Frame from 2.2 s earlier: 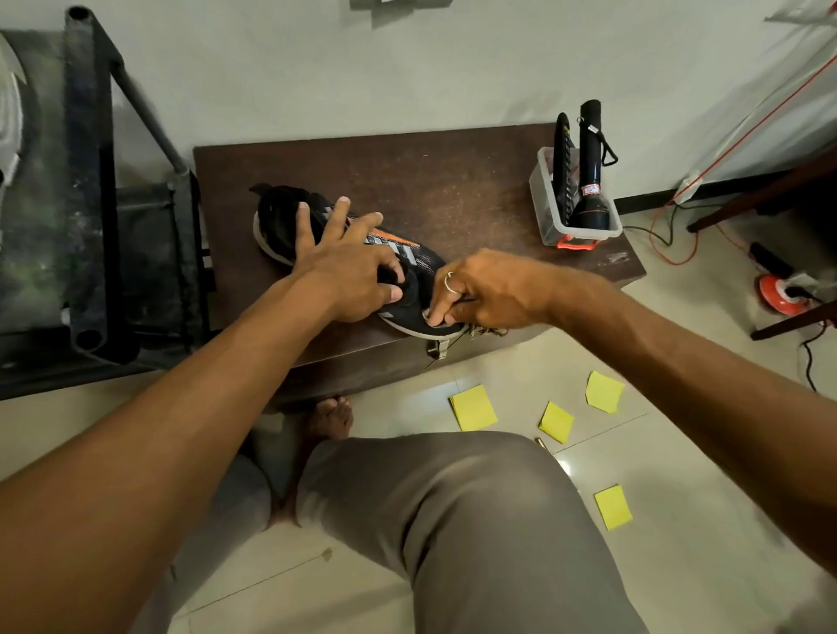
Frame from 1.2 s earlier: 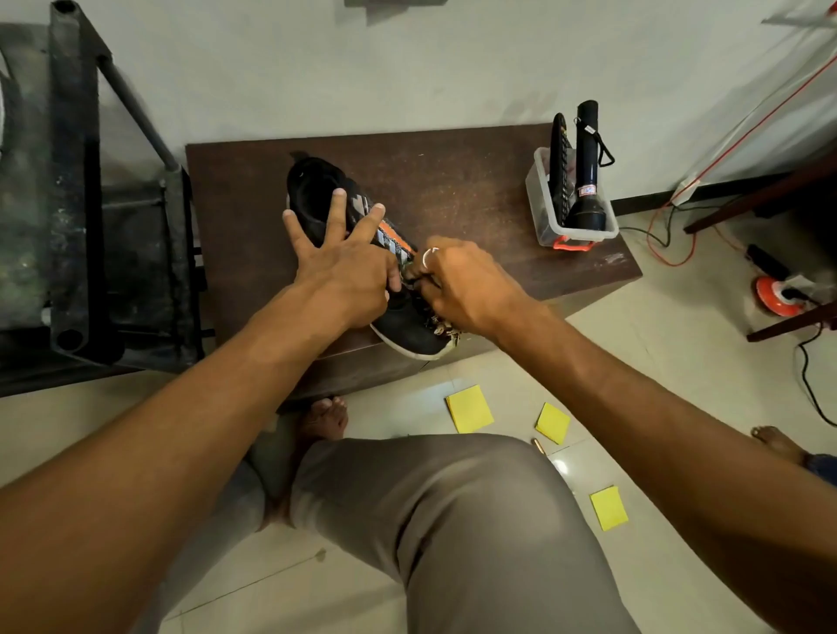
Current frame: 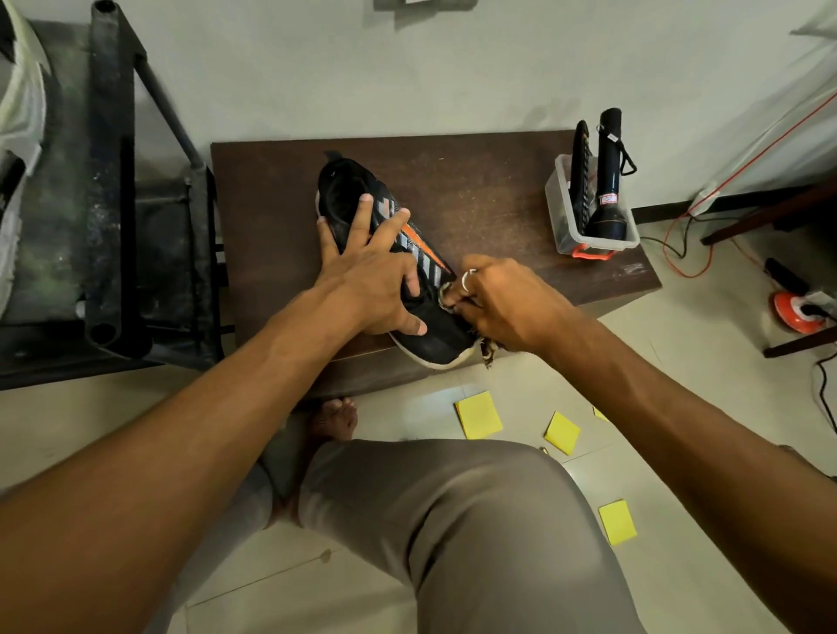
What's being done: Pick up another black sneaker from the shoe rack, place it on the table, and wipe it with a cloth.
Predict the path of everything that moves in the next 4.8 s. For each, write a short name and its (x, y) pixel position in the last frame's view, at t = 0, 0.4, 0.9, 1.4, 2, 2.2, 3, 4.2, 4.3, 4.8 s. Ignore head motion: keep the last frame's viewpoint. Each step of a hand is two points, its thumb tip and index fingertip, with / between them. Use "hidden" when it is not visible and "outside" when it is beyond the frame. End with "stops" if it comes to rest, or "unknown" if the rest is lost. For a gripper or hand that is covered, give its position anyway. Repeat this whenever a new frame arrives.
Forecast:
tan and black striped cloth: (483, 340) (438, 271) (447, 316) (457, 366) (459, 380) (452, 367) (469, 348) (432, 257) (440, 267) (415, 229)
left hand: (424, 332)/(412, 301) (422, 332)/(412, 300) (422, 333)/(412, 302) (404, 303)/(414, 302) (404, 295)/(423, 303) (405, 296)/(421, 303) (407, 304)/(422, 304) (403, 313)/(406, 212) (395, 308)/(403, 205) (393, 316)/(397, 209)
right hand: (454, 302)/(446, 299) (435, 267)/(430, 267) (430, 258)/(418, 252) (418, 334)/(397, 329) (439, 363)/(415, 372) (416, 341)/(392, 342) (448, 322)/(424, 324) (446, 283)/(434, 272) (446, 290)/(441, 282) (426, 242)/(414, 239)

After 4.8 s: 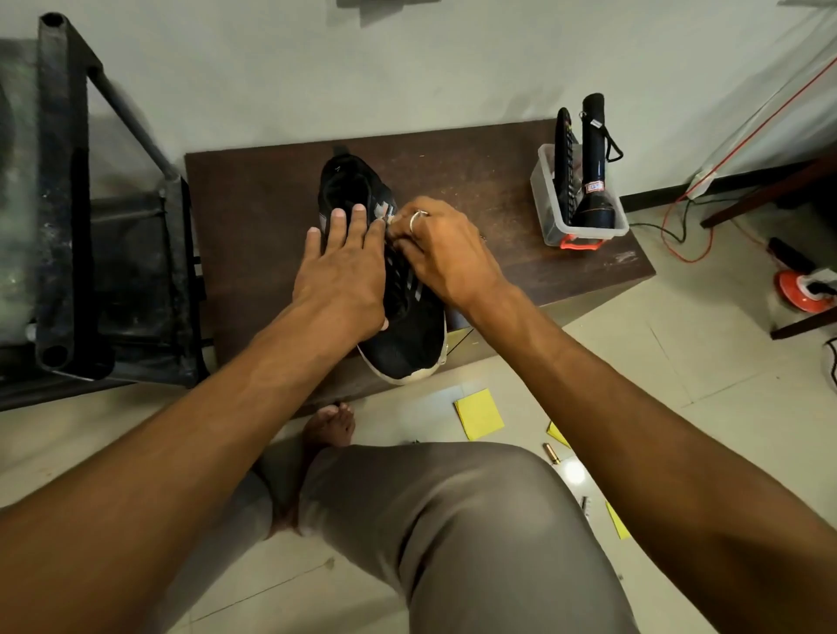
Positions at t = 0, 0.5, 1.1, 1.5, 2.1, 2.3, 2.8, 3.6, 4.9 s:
tan and black striped cloth: (392, 229) (399, 245) (407, 265) (412, 278) (437, 367) (429, 345) (424, 309) (421, 389) (392, 410)
left hand: (376, 320)/(373, 210) (382, 323)/(375, 207) (382, 322)/(375, 205) (384, 324)/(379, 207) (401, 265)/(388, 211) (391, 266)/(392, 218) (384, 266)/(390, 218) (375, 266)/(372, 208) (374, 273)/(379, 214)
right hand: (405, 242)/(393, 239) (406, 248)/(399, 249) (398, 233)/(396, 243) (412, 275)/(412, 280) (412, 329)/(400, 330) (410, 312)/(402, 308) (418, 295)/(408, 290) (377, 347)/(366, 347) (362, 373)/(337, 378)

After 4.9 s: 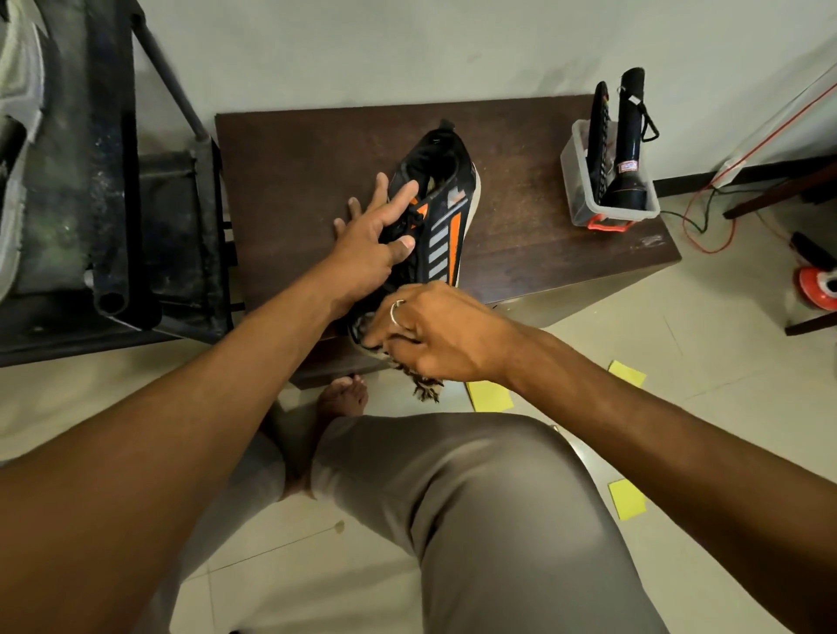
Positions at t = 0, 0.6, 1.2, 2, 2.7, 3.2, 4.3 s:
tan and black striped cloth: (418, 378) (442, 342) (425, 385) (443, 277) (465, 292) (466, 341) (496, 271)
left hand: (402, 244)/(410, 183) (404, 242)/(412, 182) (401, 244)/(404, 180) (425, 243)/(407, 182) (416, 239)/(409, 181) (415, 241)/(410, 181) (404, 252)/(414, 192)
right hand: (391, 340)/(366, 344) (429, 302)/(403, 302) (408, 334)/(382, 336) (446, 232)/(435, 228) (450, 250)/(437, 248) (440, 312)/(423, 312) (510, 241)/(508, 211)

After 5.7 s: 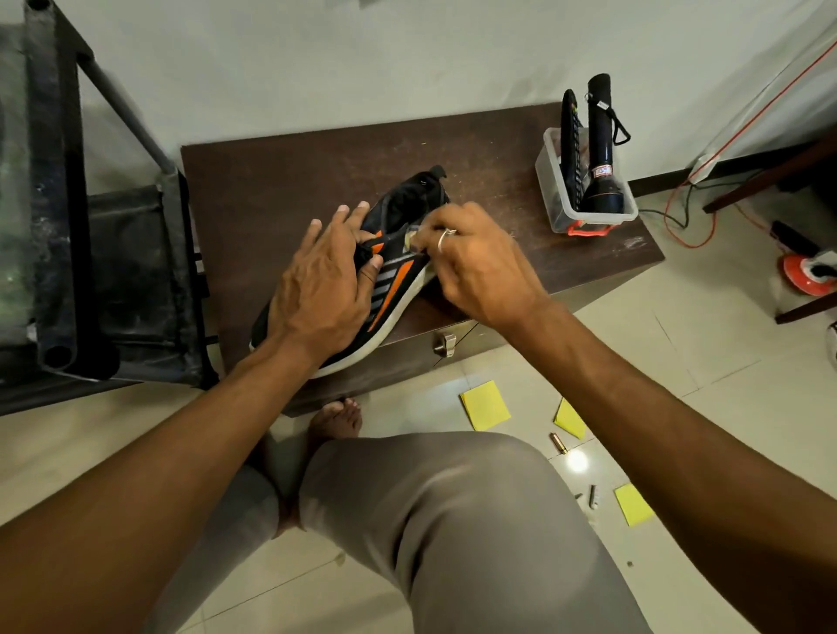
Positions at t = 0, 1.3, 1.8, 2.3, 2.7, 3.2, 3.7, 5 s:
tan and black striped cloth: (418, 248) (422, 277) (414, 303) (408, 259) (510, 265) (410, 254) hidden (400, 268)
right hand: (432, 247)/(417, 239) (409, 224)/(407, 218) (393, 244)/(382, 230) (417, 259)/(410, 257) (428, 268)/(408, 260) (436, 265)/(411, 255) (408, 311)/(381, 310) (408, 275)/(394, 275)

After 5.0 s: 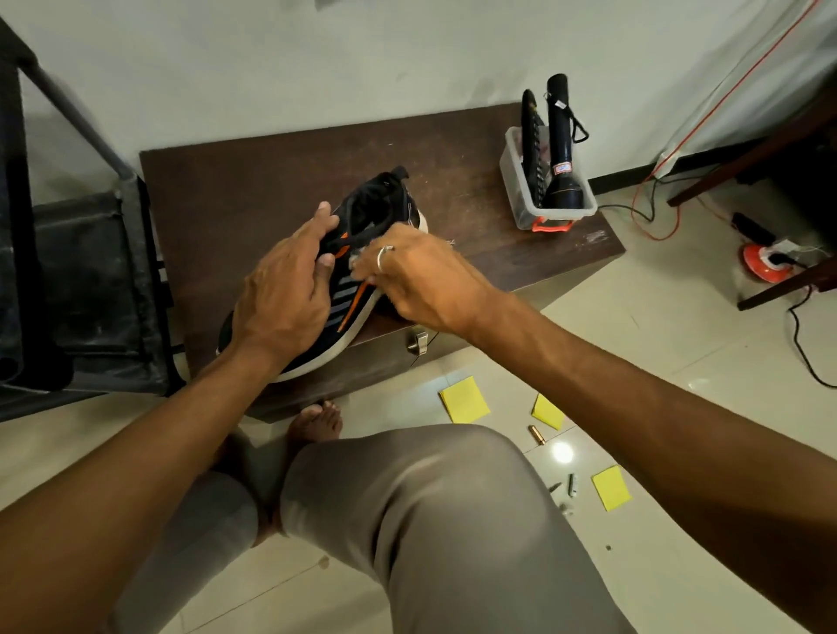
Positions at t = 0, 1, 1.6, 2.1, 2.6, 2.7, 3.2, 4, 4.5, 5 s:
black sneaker with orange and gray stripes: (328, 275) (329, 275) (332, 278) (306, 263) (301, 238) (303, 239) (302, 238) (305, 239) stops
tan and black striped cloth: (365, 268) (416, 259) (397, 277) (453, 284) (420, 329) (435, 326) (417, 303) (414, 313) (390, 288) (402, 294)
left hand: (324, 254)/(320, 205) (324, 257)/(326, 211) (328, 266)/(340, 220) (294, 265)/(331, 201) (394, 217)/(389, 211) (388, 217)/(391, 211) (385, 224)/(392, 214) (391, 236)/(397, 221) (384, 223)/(391, 216) (384, 222)/(392, 216)
right hand: (373, 274)/(360, 275) (425, 203)/(414, 183) (395, 270)/(378, 262) (462, 254)/(464, 219) (413, 295)/(404, 284) (431, 279)/(423, 270) (417, 237)/(409, 223) (419, 245)/(408, 233) (387, 306)/(381, 288) (390, 318)/(382, 307)

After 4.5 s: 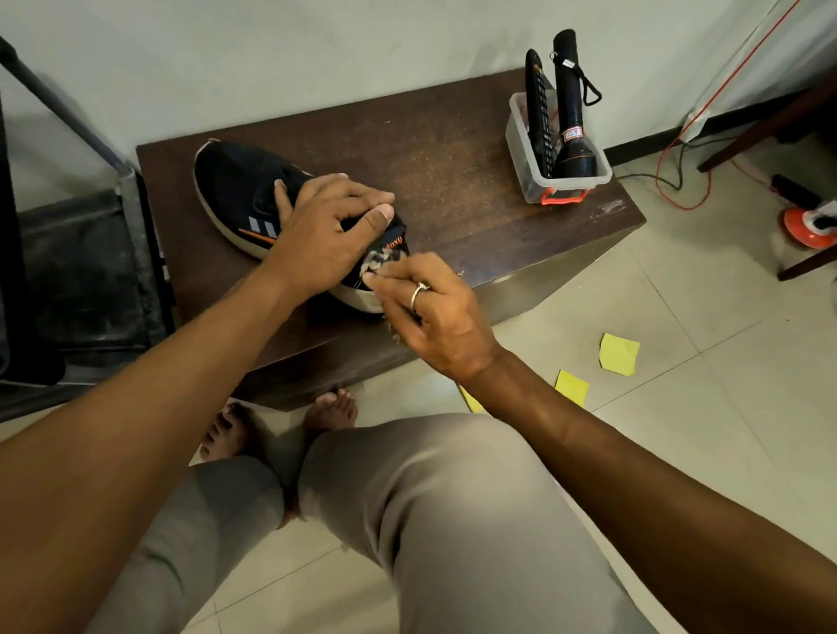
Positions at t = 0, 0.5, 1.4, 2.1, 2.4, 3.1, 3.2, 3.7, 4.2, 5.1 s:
black sneaker with orange and gray stripes: (299, 225) (301, 224) (305, 227) (309, 227) (311, 227) (309, 227) (309, 229) (308, 219) (278, 264) hidden
tan and black striped cloth: (387, 271) (400, 276) (442, 282) (377, 321) (391, 334) (381, 324) (380, 324) (412, 305) (425, 335) hidden
left hand: (377, 203)/(387, 196) (378, 202)/(388, 195) (383, 184)/(361, 180) (340, 232)/(317, 160) (349, 221)/(330, 156) (349, 224)/(341, 162) (347, 225)/(335, 163) (363, 264)/(308, 227) (329, 330)/(299, 330) unknown
right hand: (385, 290)/(377, 272) (389, 302)/(380, 291) (448, 248)/(451, 214) (368, 267)/(358, 251) (369, 289)/(361, 278) (371, 282)/(367, 272) (367, 281)/(360, 268) (396, 295)/(388, 237) (444, 277)/(401, 249) unknown

